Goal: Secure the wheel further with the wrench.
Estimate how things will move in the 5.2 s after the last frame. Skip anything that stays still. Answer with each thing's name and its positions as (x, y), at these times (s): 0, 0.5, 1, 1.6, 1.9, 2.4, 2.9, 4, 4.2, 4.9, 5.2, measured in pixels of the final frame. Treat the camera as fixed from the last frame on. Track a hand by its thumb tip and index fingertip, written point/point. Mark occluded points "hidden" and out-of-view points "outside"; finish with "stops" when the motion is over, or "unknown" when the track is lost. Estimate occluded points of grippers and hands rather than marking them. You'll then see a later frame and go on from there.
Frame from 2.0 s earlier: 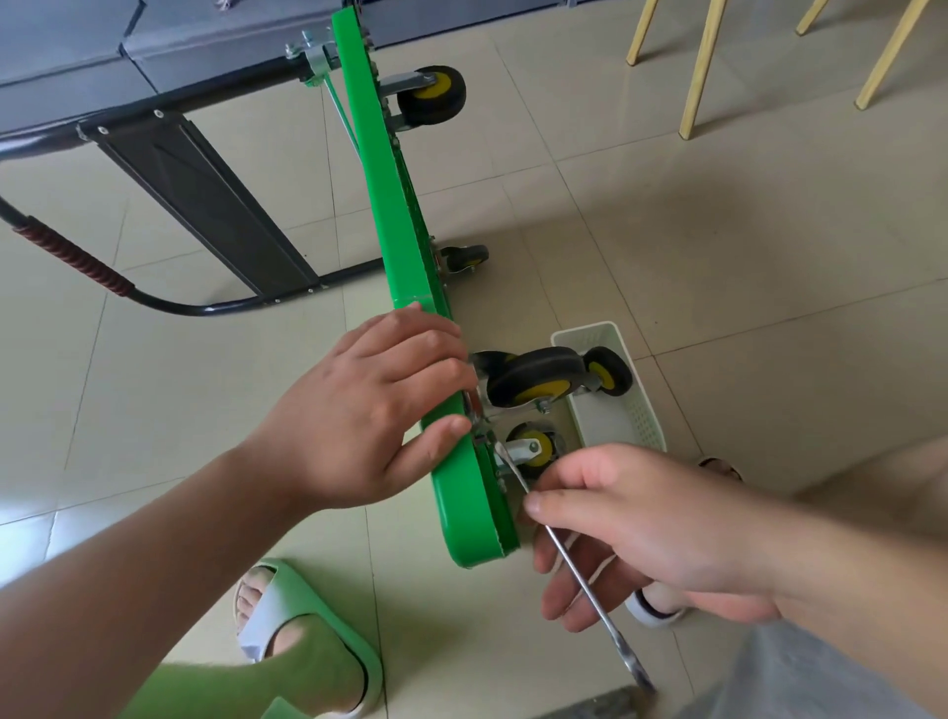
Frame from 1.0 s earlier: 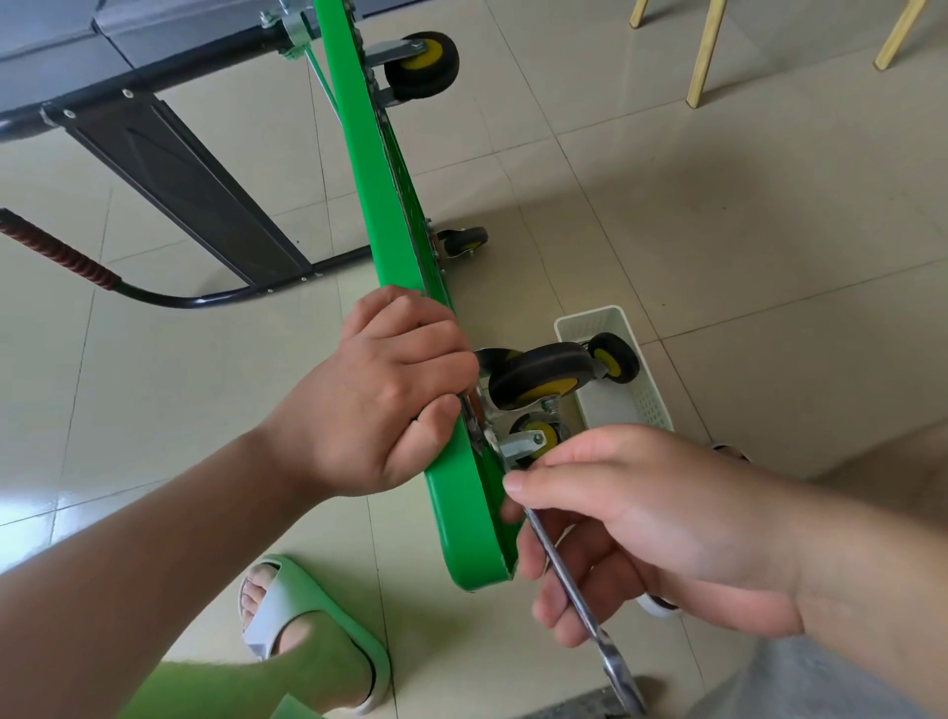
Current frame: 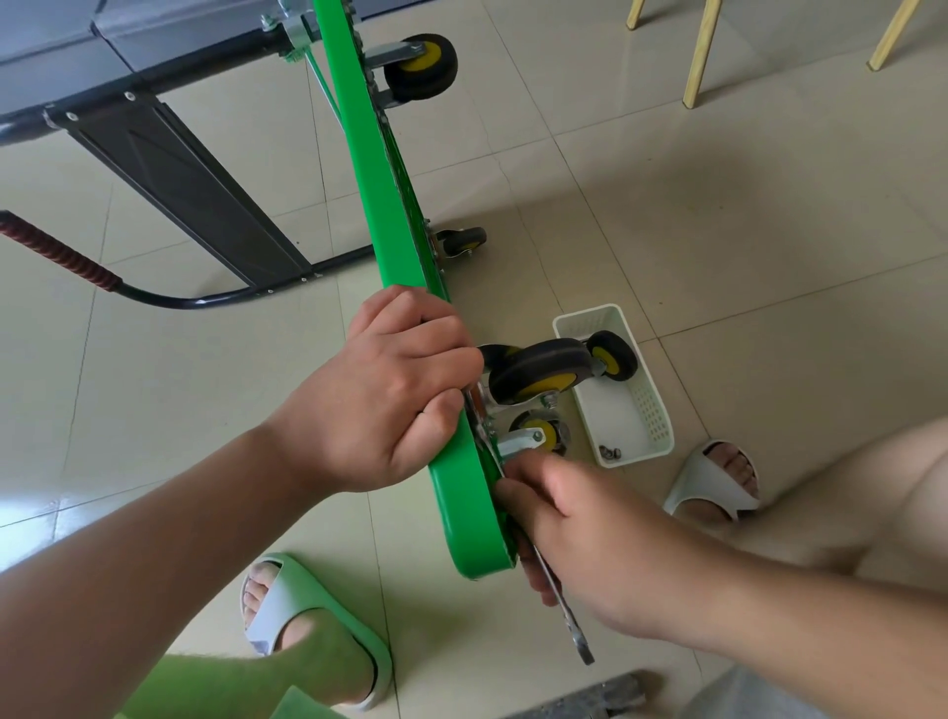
silver open-end wrench: (536, 550) (526, 512) (549, 570) (535, 563) (519, 500) (545, 574) (536, 560) (531, 516) (541, 545) (533, 549) (518, 512)
right hand: (495, 478)/(493, 515) (501, 482)/(506, 501) (496, 491)/(501, 535) (492, 485)/(488, 517) (498, 475)/(493, 488) (506, 516)/(517, 551) (478, 472)/(496, 527) (490, 478)/(505, 497) (511, 517)/(510, 532) (495, 489)/(491, 515) (482, 487)/(496, 487)

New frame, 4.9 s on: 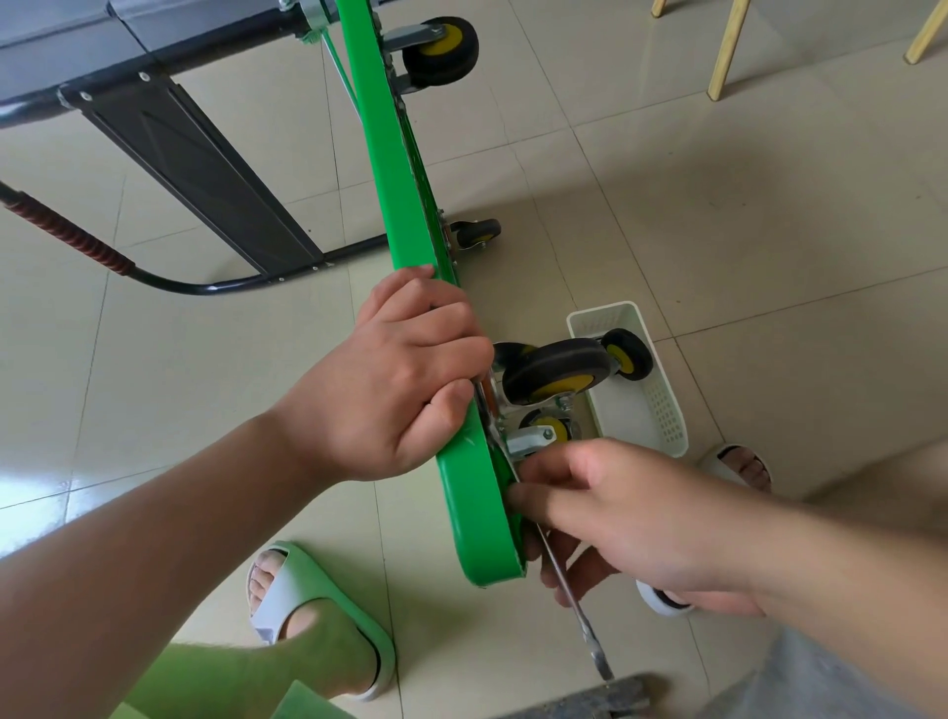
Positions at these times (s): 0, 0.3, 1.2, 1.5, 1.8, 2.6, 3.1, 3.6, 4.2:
silver open-end wrench: (548, 554) (533, 516) (549, 578) (534, 511) (568, 584) (532, 511) (575, 581) (541, 540) (574, 602)
right hand: (510, 491)/(505, 518) (497, 488)/(510, 489) (505, 491)/(503, 517) (501, 481)/(508, 482) (535, 543)/(539, 555) (503, 490)/(505, 483) (534, 530)/(541, 554) (510, 500)/(511, 507) (536, 552)/(550, 576)

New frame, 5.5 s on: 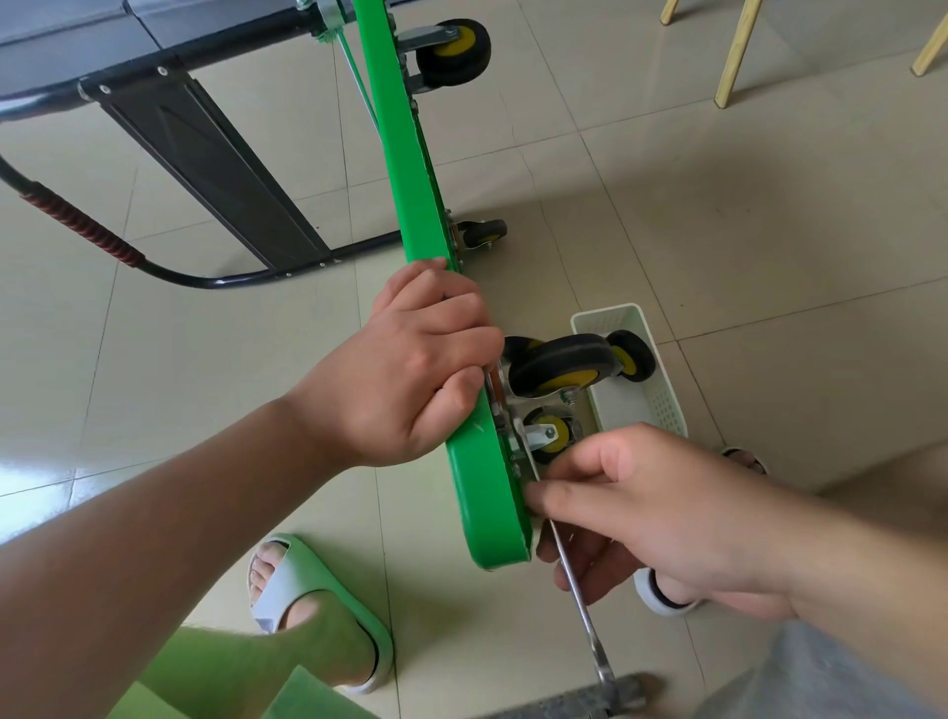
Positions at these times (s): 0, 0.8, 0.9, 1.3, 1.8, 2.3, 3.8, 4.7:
silver open-end wrench: (563, 553) (541, 522) (533, 500) (567, 570) (558, 547) (561, 544) (570, 573) (534, 504)
right hand: (531, 500)/(534, 527) (510, 479)/(516, 497) (504, 474)/(514, 477) (527, 519)/(544, 543) (514, 475)/(518, 509) (521, 506)/(533, 521) (533, 516)/(541, 543) (510, 469)/(512, 474)

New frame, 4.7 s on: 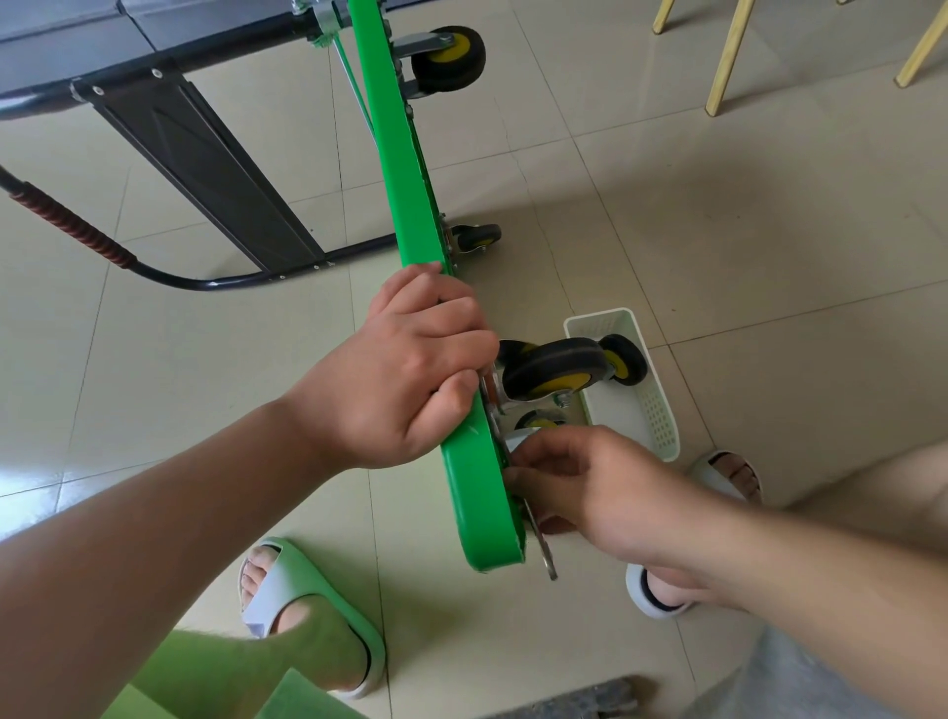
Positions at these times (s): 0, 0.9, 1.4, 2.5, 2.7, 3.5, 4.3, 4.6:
silver open-end wrench: (526, 507) (539, 553) (554, 562) (551, 544) (571, 573) (549, 547) (571, 560) (542, 551)
right hand: (503, 472)/(505, 477) (509, 487)/(501, 504) (520, 512)/(521, 526) (512, 506)/(520, 516) (538, 520)/(539, 543) (512, 482)/(507, 505) (534, 497)/(532, 529) (508, 481)/(501, 501)

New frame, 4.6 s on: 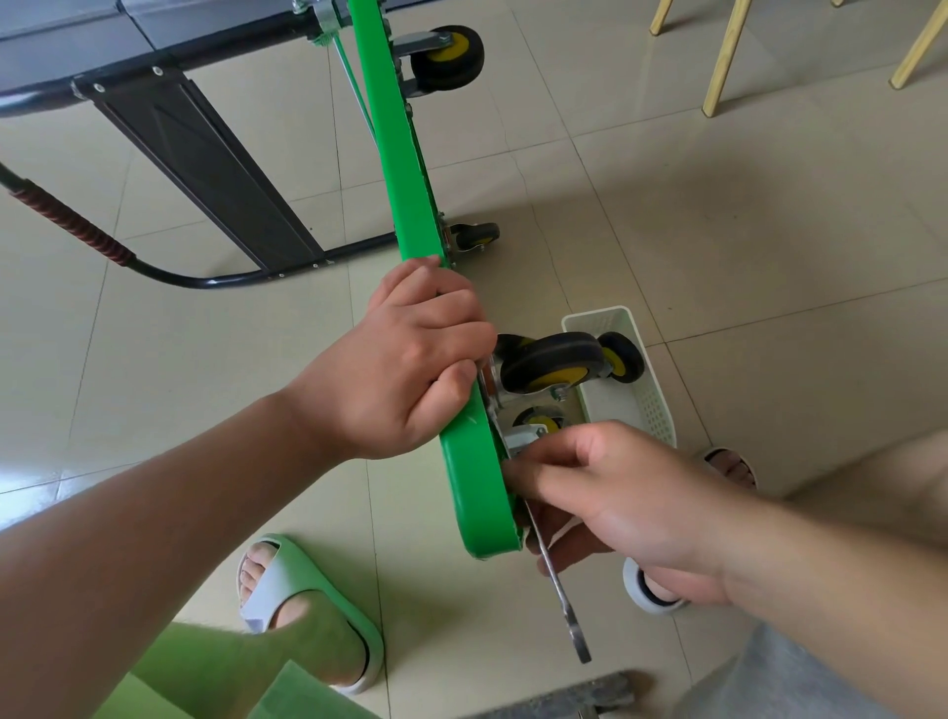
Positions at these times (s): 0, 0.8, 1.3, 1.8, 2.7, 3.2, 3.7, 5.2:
silver open-end wrench: (539, 540) (567, 549) (534, 497) (559, 549) (544, 516) (573, 533) (564, 515) (602, 421)
right hand: (505, 471)/(499, 491) (534, 486)/(527, 514) (507, 465)/(507, 471) (530, 492)/(528, 519) (508, 478)/(506, 487) (528, 463)/(530, 503) (510, 448)/(521, 491) (619, 430)/(626, 437)

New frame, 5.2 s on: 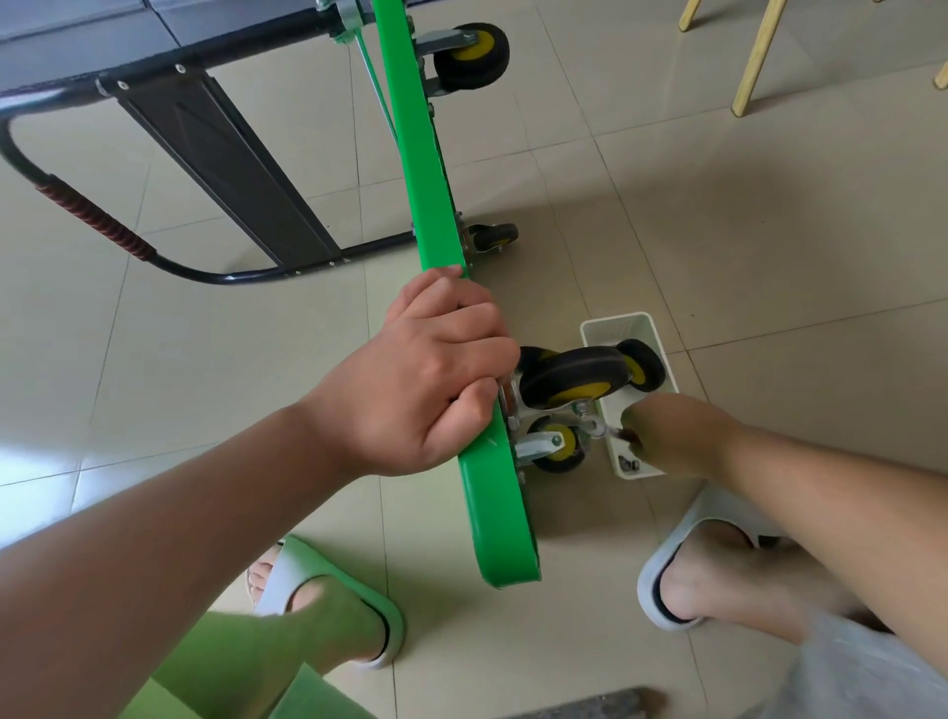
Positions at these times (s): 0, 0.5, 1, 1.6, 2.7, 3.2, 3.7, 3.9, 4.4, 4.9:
silver open-end wrench: (622, 433) (654, 437) (633, 451) (633, 451) hidden hidden hidden hidden hidden hidden
right hand: (639, 443)/(647, 451) (680, 441)/(672, 439) (646, 462)/(648, 451) (654, 468)/(648, 451) (673, 464)/(665, 447) (655, 456)/(650, 446) (582, 452)/(594, 479) (543, 403)/(566, 455) (525, 430)/(517, 421) (507, 396)/(514, 446)

